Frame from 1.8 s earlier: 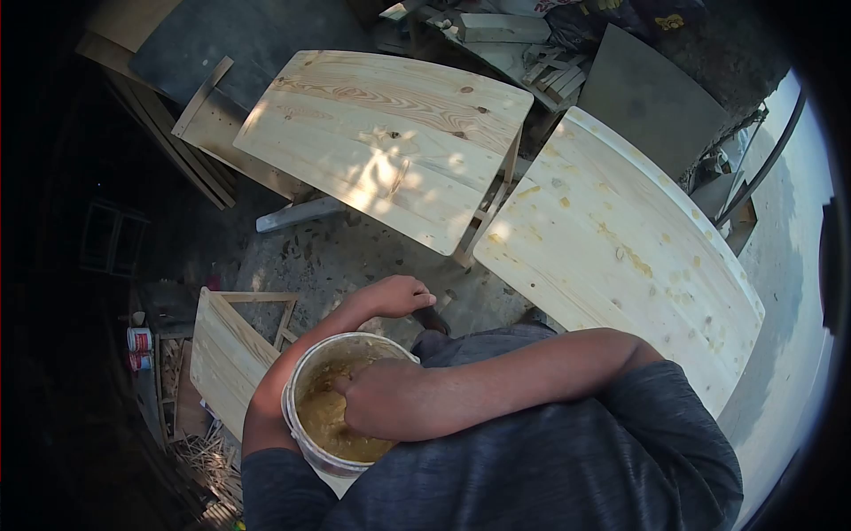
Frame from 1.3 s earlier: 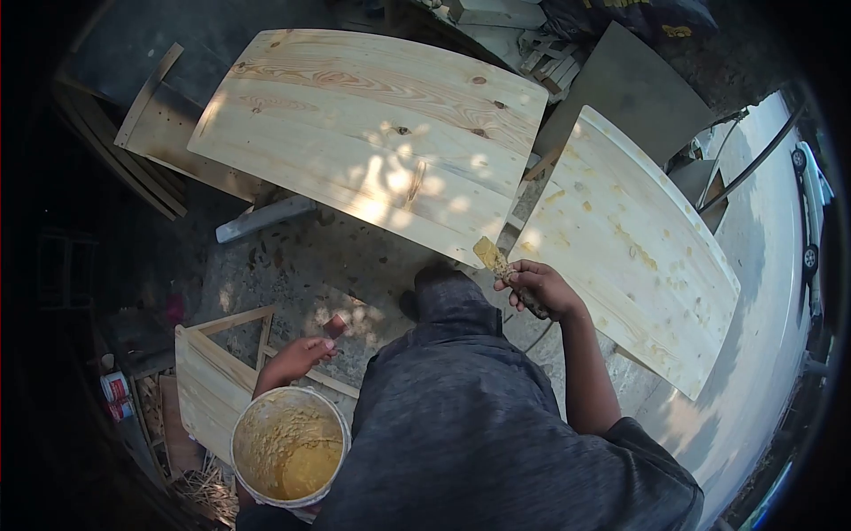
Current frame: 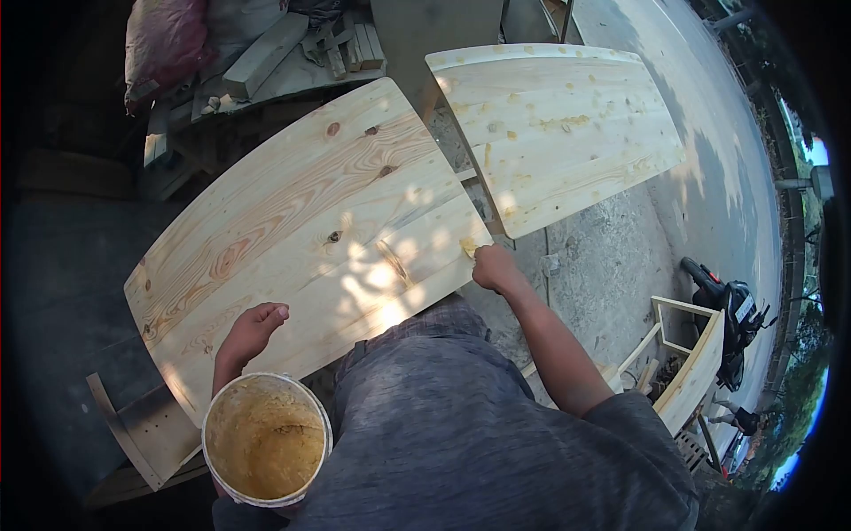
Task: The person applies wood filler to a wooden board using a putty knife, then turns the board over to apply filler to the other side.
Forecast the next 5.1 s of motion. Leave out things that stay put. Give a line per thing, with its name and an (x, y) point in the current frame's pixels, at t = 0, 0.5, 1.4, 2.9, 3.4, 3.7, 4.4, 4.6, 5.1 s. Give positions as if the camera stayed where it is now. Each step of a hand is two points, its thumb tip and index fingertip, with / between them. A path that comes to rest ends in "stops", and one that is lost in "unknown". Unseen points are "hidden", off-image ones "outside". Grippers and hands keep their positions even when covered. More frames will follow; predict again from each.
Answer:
white and red bucket of wood filler: (267, 439) (250, 423) (294, 401) (199, 452) (210, 451) (214, 451) (211, 443) (211, 440) (225, 445)
putty knife with dark handle: (473, 251) (406, 282) hidden (442, 228) (446, 232) (437, 226) (478, 224) stops
left hand: (284, 310)/(285, 312) (287, 328)/(284, 313) (351, 321)/(345, 305) (244, 419)/(256, 441) (252, 373)/(264, 380) (251, 368)/(262, 375) (246, 354)/(255, 359) (253, 355)/(260, 361) (259, 348)/(265, 353)
right hand: (481, 269)/(482, 263) (403, 297)/(401, 283) (264, 429)/(268, 422) (456, 244)/(456, 240) (460, 240)/(457, 234) (453, 234)/(451, 233) (493, 241)/(485, 232) (492, 235)/(484, 229) (494, 226)/(492, 225)

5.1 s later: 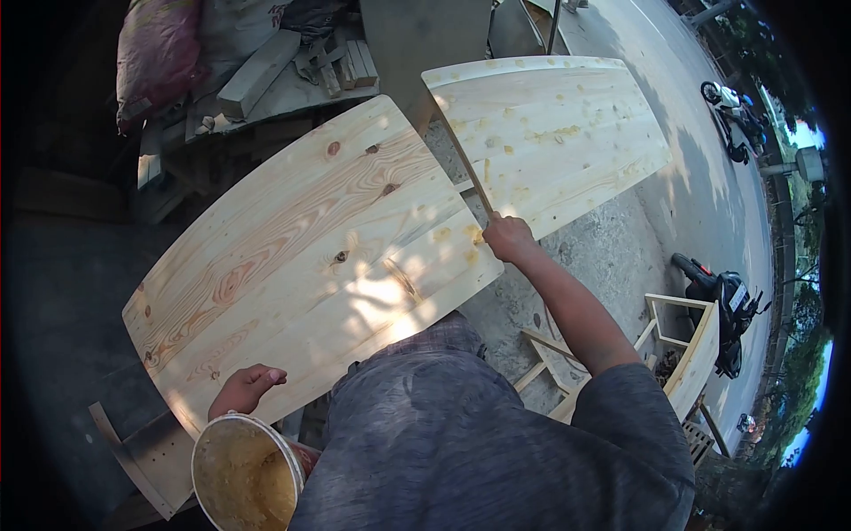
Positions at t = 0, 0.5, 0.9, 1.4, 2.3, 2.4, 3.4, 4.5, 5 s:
white and red bucket of wood filler: (250, 474) (299, 486) (323, 484) (342, 492) (354, 494) (353, 496) (339, 491) (341, 495) (351, 507)
putty knife with dark handle: (484, 235) (463, 205) (469, 214) (477, 186) (432, 208) (441, 214) (444, 178) (432, 149) (409, 117)
left hand: (278, 374)/(283, 378) (306, 375)/(315, 379) (325, 364)/(331, 372) (333, 372)/(339, 377) (337, 374)/(344, 381) (331, 374)/(337, 381) (322, 371)/(329, 377) (310, 378)/(319, 385) (306, 412)/(304, 413)
right hand: (498, 240)/(496, 239) (482, 221)/(469, 209) (482, 220)/(472, 214) (483, 189)/(483, 190) (447, 216)/(445, 214) (450, 218)/(448, 217) (463, 184)/(454, 182) (445, 155)/(435, 153) (423, 124)/(412, 119)

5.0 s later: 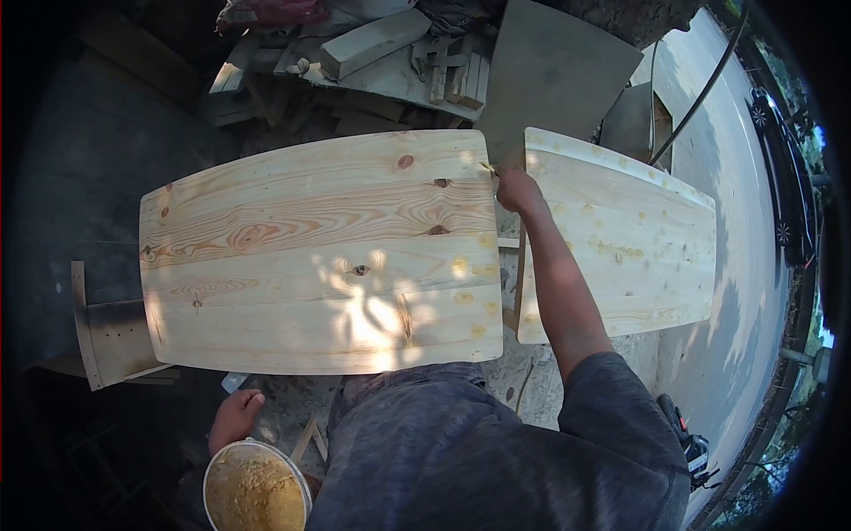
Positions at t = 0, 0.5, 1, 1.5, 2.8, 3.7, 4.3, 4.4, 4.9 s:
putty knife with dark handle: (493, 171) (468, 166) (490, 160) (479, 168) (478, 140) (492, 161) (490, 148) (493, 158) (460, 147)
right hand: (502, 187)/(494, 174) (487, 178)/(473, 172) (498, 158)/(490, 159) (491, 165)/(489, 164) (491, 137)/(484, 138) (506, 164)/(492, 159) (503, 150)/(493, 148) (506, 156)/(496, 155) (475, 152)/(471, 149)

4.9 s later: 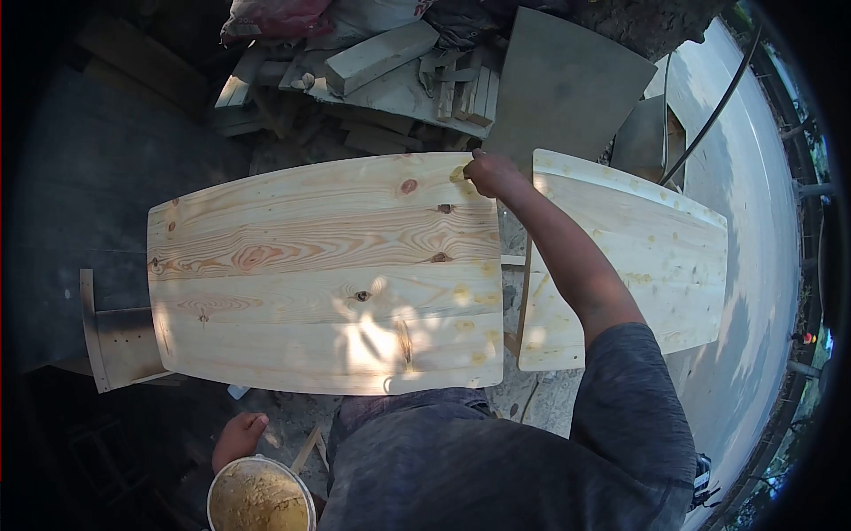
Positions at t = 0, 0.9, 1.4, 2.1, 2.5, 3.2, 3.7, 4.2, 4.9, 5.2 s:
white and red bucket of wood filler: (262, 496) (212, 456) (175, 412) (166, 420) stops
putty knife with dark handle: (464, 173) (513, 334) (464, 412) (405, 388) (406, 380) (401, 377) (404, 395) (411, 363) (410, 358) (405, 365)
left hand: (265, 420)/(263, 419) (250, 381)/(247, 381) (228, 354)/(227, 348) (205, 359)/(206, 355) (207, 355)/(208, 350) (211, 357)/(211, 351) (206, 357)/(207, 350) (208, 350)/(210, 344) (203, 353)/(204, 349) (198, 352)/(201, 347)
right hand: (479, 179)/(476, 174) (518, 351)/(517, 333) (462, 430)/(470, 414) (402, 409)/(411, 391) (399, 404)/(407, 394) (396, 402)/(403, 393) (407, 408)/(411, 400) (412, 386)/(416, 374) (417, 369)/(419, 363) (407, 379)/(409, 373)

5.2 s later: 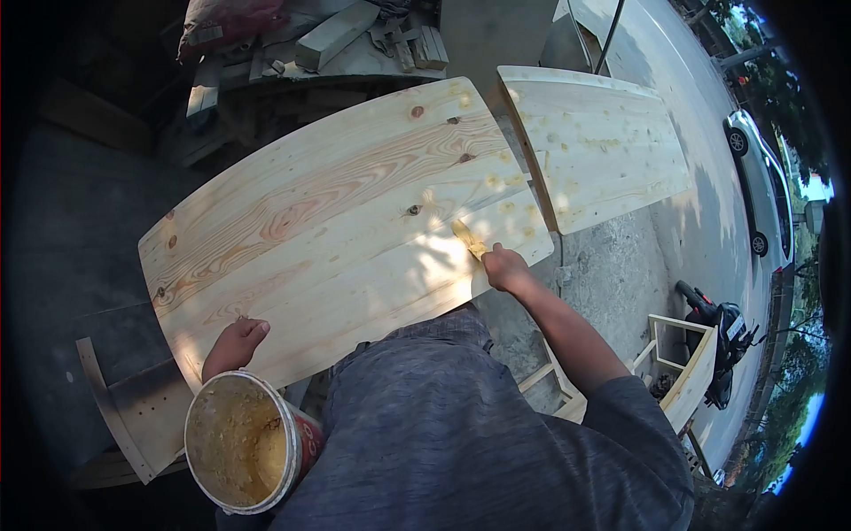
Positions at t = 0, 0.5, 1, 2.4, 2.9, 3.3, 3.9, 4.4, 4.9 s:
white and red bucket of wood filler: (249, 442) (254, 445) (254, 447) (314, 503) (354, 528) (293, 517) (230, 494) stops
putty knife with dark handle: (480, 252) (467, 228) (462, 225) (338, 222) (332, 237) (316, 233) (321, 238) (313, 248) (310, 260)
left hand: (265, 325)/(261, 328) (265, 329)/(262, 331) (260, 332)/(258, 337) (267, 397)/(270, 400) (295, 439)/(301, 439) (243, 424)/(249, 426) (199, 402)/(207, 405) stops
right hand: (488, 262)/(486, 259) (477, 237)/(480, 235) (476, 231)/(471, 231) (354, 226)/(349, 223) (353, 242)/(347, 242) (331, 231)/(329, 230) (335, 238)/(332, 239) (325, 252)/(325, 249) (319, 258)/(320, 256)

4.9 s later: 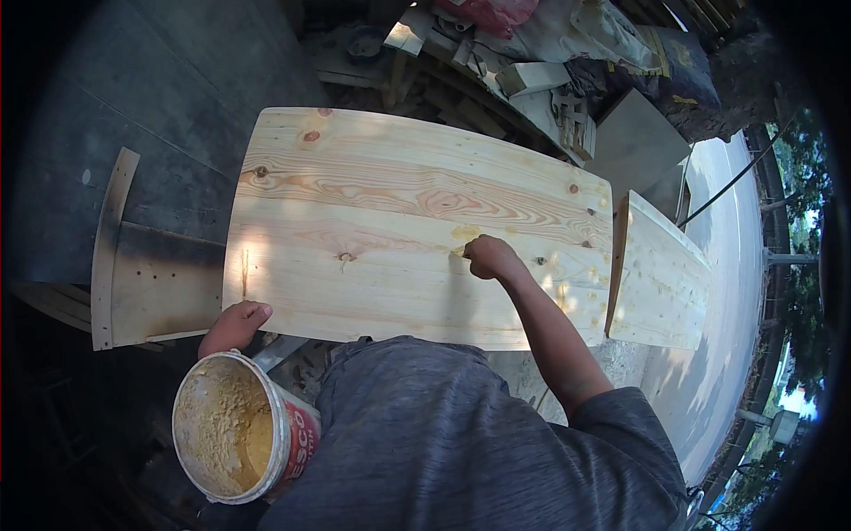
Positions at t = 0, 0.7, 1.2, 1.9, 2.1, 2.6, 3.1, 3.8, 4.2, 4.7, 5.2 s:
white and red bucket of wood filler: (239, 427) (228, 414) (226, 406) (222, 385) (221, 386) (223, 381) (222, 379) (226, 380) (251, 382) (297, 385) (293, 394)
putty knife with dark handle: (463, 252) (451, 265) (462, 264) (469, 280) (473, 272) (468, 291) (470, 284) (449, 290) (454, 300) (280, 405) hidden
left hand: (270, 310)/(262, 317) (269, 300)/(263, 304) (273, 294)/(266, 297) (285, 278)/(277, 281) (289, 282)/(279, 285) (291, 280)/(283, 282) (304, 277)/(296, 276) (310, 279)/(301, 277) (337, 271)/(322, 270) (384, 278)/(359, 270) (392, 298)/(370, 293)
right hand: (475, 256)/(471, 254) (463, 281)/(458, 275) (475, 274)/(471, 272) (474, 295)/(474, 290) (482, 288)/(480, 283) (470, 311)/(471, 304) (479, 300)/(477, 295) (453, 308)/(453, 305) (471, 310)/(467, 306) (317, 417)/(320, 405) (304, 433)/(308, 424)

